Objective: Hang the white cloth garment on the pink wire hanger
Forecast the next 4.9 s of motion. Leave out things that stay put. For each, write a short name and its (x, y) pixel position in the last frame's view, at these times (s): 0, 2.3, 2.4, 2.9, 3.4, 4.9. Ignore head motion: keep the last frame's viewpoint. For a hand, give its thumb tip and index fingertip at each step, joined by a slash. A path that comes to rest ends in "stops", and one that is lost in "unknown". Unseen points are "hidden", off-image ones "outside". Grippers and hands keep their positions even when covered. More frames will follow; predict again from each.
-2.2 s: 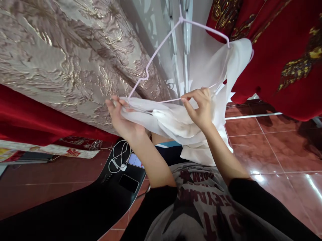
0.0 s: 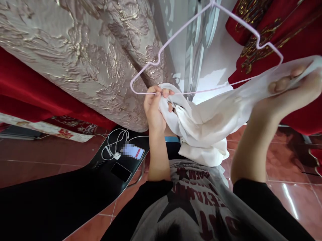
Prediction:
white cloth garment: (209, 122) (209, 120) (209, 120) (202, 118) (202, 118) (203, 123)
pink wire hanger: (206, 90) (216, 78) (213, 82) (204, 86) (204, 84) (199, 85)
left hand: (163, 90)/(162, 93) (164, 64)/(151, 76) (156, 65)/(145, 73) (154, 63)/(151, 71) (154, 58)/(151, 57) (174, 69)/(172, 50)
right hand: (316, 69)/(294, 74) (282, 56)/(291, 50) (282, 48)/(291, 43) (254, 58)/(252, 52) unknown

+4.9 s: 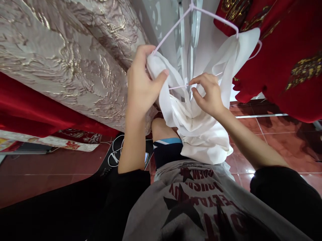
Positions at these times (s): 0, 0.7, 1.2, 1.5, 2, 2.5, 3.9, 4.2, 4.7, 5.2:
white cloth garment: (199, 122) (197, 124) (201, 119) (201, 120) (201, 119) (207, 120) (193, 121) (204, 119) (207, 116) (203, 118)
pink wire hanger: (191, 84) (189, 86) (189, 87) (192, 88) (191, 88) (193, 86) (210, 83) (205, 79) (202, 81) (200, 79)
left hand: (163, 73)/(159, 55) (142, 94)/(135, 87) (158, 86)/(161, 91) (159, 87)/(162, 91) (155, 85)/(158, 90) (159, 83)/(160, 89) (164, 63)/(163, 66) (154, 58)/(156, 66) (153, 54)/(155, 63) unknown
right hand: (194, 88)/(190, 87) (192, 94)/(185, 89) (231, 79)/(239, 71) (218, 83)/(221, 90) (227, 56)/(228, 63) (291, 55)/(269, 60) (197, 92)/(194, 98) (247, 69)/(245, 68) (261, 39)/(273, 42) (216, 76)/(233, 74)

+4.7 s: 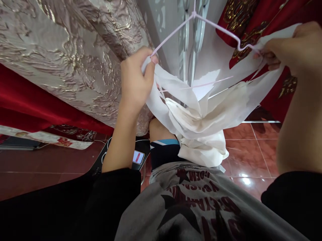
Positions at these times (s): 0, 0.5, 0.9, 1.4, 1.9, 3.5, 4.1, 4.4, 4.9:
white cloth garment: (206, 119) (202, 120) (199, 121) (196, 130) (193, 126) (204, 120) (198, 122) (198, 120) (200, 123)
pink wire hanger: (204, 84) (201, 83) (200, 82) (198, 90) (198, 92) (199, 90) (198, 92) (197, 93) (204, 92)
right hand: (259, 50)/(270, 54) (217, 81)/(234, 80) (187, 88)/(184, 81) (186, 95)/(183, 95) (187, 97)/(183, 98) (240, 82)/(232, 78) (240, 77)/(230, 99) (245, 41)/(231, 56) (261, 73)/(249, 76)

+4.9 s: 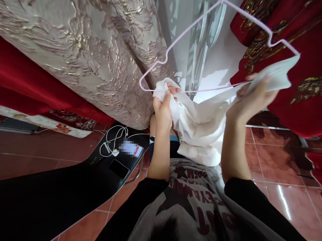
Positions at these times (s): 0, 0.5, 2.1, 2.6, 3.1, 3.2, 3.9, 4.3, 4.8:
white cloth garment: (205, 122) (213, 125) (204, 122) (210, 116) (213, 117) (211, 116) (201, 118) (199, 123) (199, 119)
pink wire hanger: (214, 89) (218, 87) hidden (216, 81) (216, 84) (212, 85) (206, 82) (205, 88) (205, 89)
right hand: (275, 74)/(262, 77) outside/(300, 85) (278, 77)/(280, 76) (287, 40)/(266, 46) (281, 38)/(268, 50) (269, 41)/(272, 47) (197, 86)/(195, 77) (194, 92)/(192, 93) (197, 91)/(197, 94)

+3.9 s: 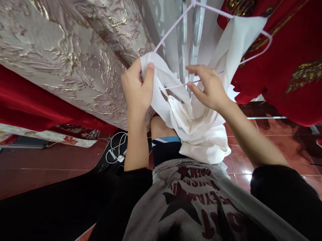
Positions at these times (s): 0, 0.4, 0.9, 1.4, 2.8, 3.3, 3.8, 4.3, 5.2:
white cloth garment: (196, 117) (194, 122) (193, 119) (195, 124) (199, 118) (200, 118) (207, 117) (199, 123) (189, 123)
pink wire hanger: (196, 81) (197, 87) (197, 88) (193, 90) (193, 90) (194, 90) (201, 89) (199, 87) (198, 90)
left hand: (153, 63)/(153, 73) (176, 101)/(153, 85) (144, 75)/(145, 76) (164, 99)/(164, 91) (170, 91)/(167, 92) (172, 92)/(167, 93) (173, 94)/(169, 93) (173, 93)/(169, 93) (131, 83)/(128, 87)
right hand: (187, 86)/(185, 78) (186, 92)/(186, 93) (189, 91)/(190, 94) (183, 93)/(184, 94) (223, 85)/(219, 93) (221, 83)/(217, 89) unknown

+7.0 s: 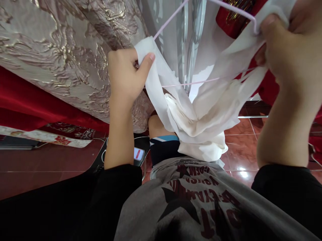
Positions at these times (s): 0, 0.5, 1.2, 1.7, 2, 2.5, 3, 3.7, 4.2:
white cloth garment: (200, 115) (194, 115) (194, 119) (194, 119) (190, 117) (195, 122) (201, 116) (200, 116) (207, 115)
pink wire hanger: (204, 81) (199, 82) (196, 84) (197, 88) (197, 88) (197, 89) (200, 85) (201, 88) (208, 88)
left hand: (154, 59)/(137, 75) (151, 40)/(135, 70) (164, 76)/(154, 62) (172, 86)/(142, 70) (119, 78)/(112, 69) (139, 95)/(160, 97) (135, 94)/(159, 97) (131, 95)/(157, 98) (135, 92)/(158, 98)
right hand: (264, 31)/(268, 46) (261, 24)/(260, 47) (186, 91)/(182, 84) (191, 90)/(188, 92) (189, 90)/(188, 93) (188, 93)/(186, 94) (232, 81)/(232, 69) (251, 70)/(247, 83) (273, 51)/(276, 58)

